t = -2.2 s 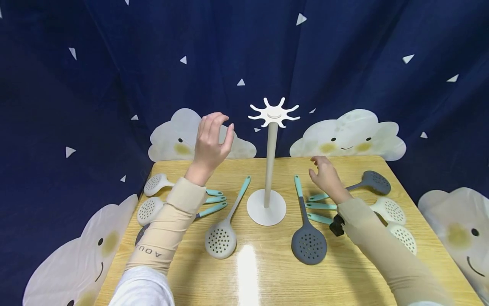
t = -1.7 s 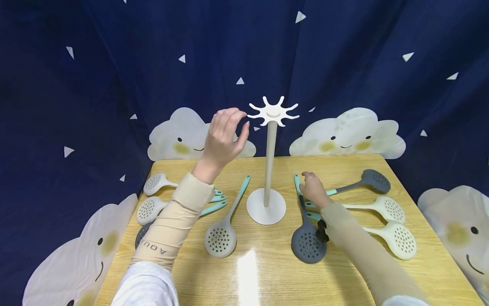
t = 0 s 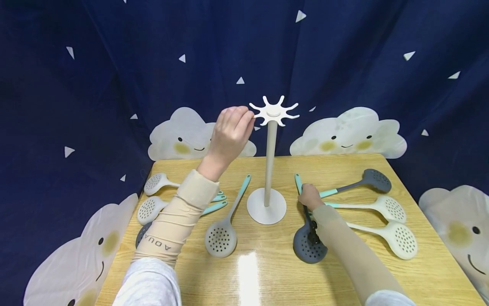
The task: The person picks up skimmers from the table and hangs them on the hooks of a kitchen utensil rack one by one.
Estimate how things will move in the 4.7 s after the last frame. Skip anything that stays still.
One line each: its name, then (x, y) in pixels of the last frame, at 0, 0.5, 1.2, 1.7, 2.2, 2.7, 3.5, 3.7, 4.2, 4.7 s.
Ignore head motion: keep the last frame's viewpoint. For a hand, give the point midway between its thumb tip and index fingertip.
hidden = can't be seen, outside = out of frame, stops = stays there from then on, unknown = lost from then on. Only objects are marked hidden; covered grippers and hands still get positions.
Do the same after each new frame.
dark gray skimmer with mint handle: (306, 219) (309, 218) (313, 207) (317, 180) (318, 159) (314, 153) (313, 152) (311, 152) (301, 153) (292, 153)
right hand: (302, 194) (304, 189) (306, 179) (313, 156) (317, 142) (311, 137) (308, 136) (306, 136) (298, 138) (293, 140)

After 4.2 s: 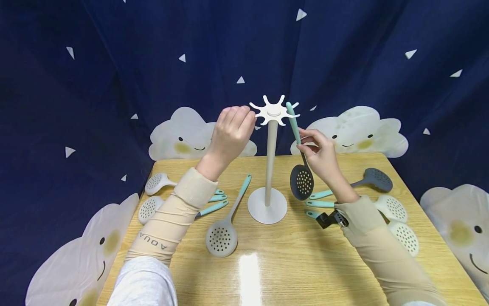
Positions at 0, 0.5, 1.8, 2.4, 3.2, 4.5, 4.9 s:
dark gray skimmer with mint handle: (302, 152) (292, 153) stops
white skimmer with mint handle: (394, 232) (394, 232) (394, 232) (394, 232) (394, 232) (364, 227) (363, 227)
right hand: (299, 138) (294, 139) (292, 140) (308, 154) (328, 189) (321, 217) (322, 217)

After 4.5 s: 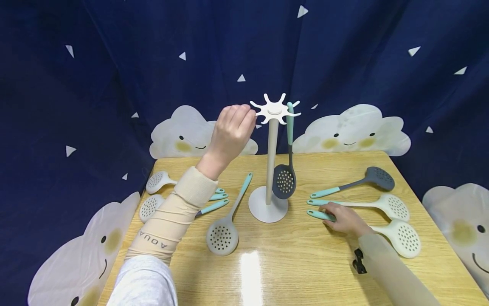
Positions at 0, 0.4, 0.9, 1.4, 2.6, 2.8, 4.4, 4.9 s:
white skimmer with mint handle: (365, 227) (365, 227) (365, 226) (365, 218) (340, 181) (338, 177) (319, 167) (310, 166)
right hand: (323, 216) (323, 216) (324, 213) (327, 201) (326, 161) (325, 157) (307, 129) (301, 131)

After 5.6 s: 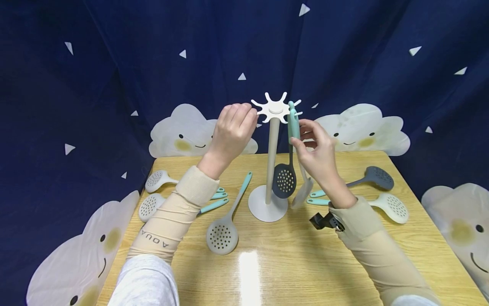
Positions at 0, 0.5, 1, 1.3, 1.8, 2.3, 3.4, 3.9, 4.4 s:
right hand: (297, 131) (293, 131) (293, 131) (294, 131) (304, 137) (308, 157) (324, 196) (326, 203) (326, 203)

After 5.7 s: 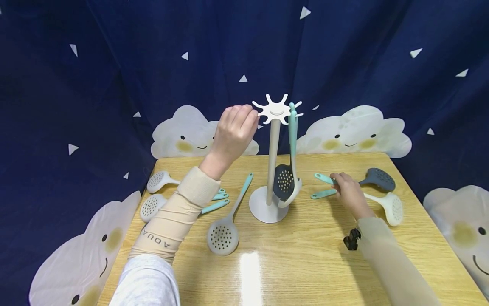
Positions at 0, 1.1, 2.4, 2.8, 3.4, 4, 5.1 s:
white skimmer with mint handle: (364, 195) (342, 173) (308, 180) (301, 179) (293, 175) (288, 173) (284, 171)
right hand: (333, 182) (327, 154) (299, 147) (294, 147) (288, 147) (285, 147) (284, 146)

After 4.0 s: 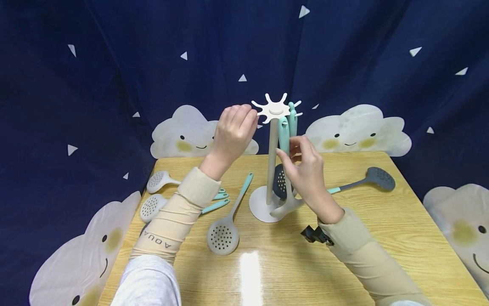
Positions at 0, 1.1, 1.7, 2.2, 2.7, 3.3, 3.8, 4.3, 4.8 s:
left hand: (257, 113) (257, 113) (251, 128) (257, 168) (262, 192) (262, 202) stops
right hand: (284, 146) (283, 146) (303, 162) (311, 180) (287, 203) (276, 208) (274, 209) (276, 209) (279, 206)

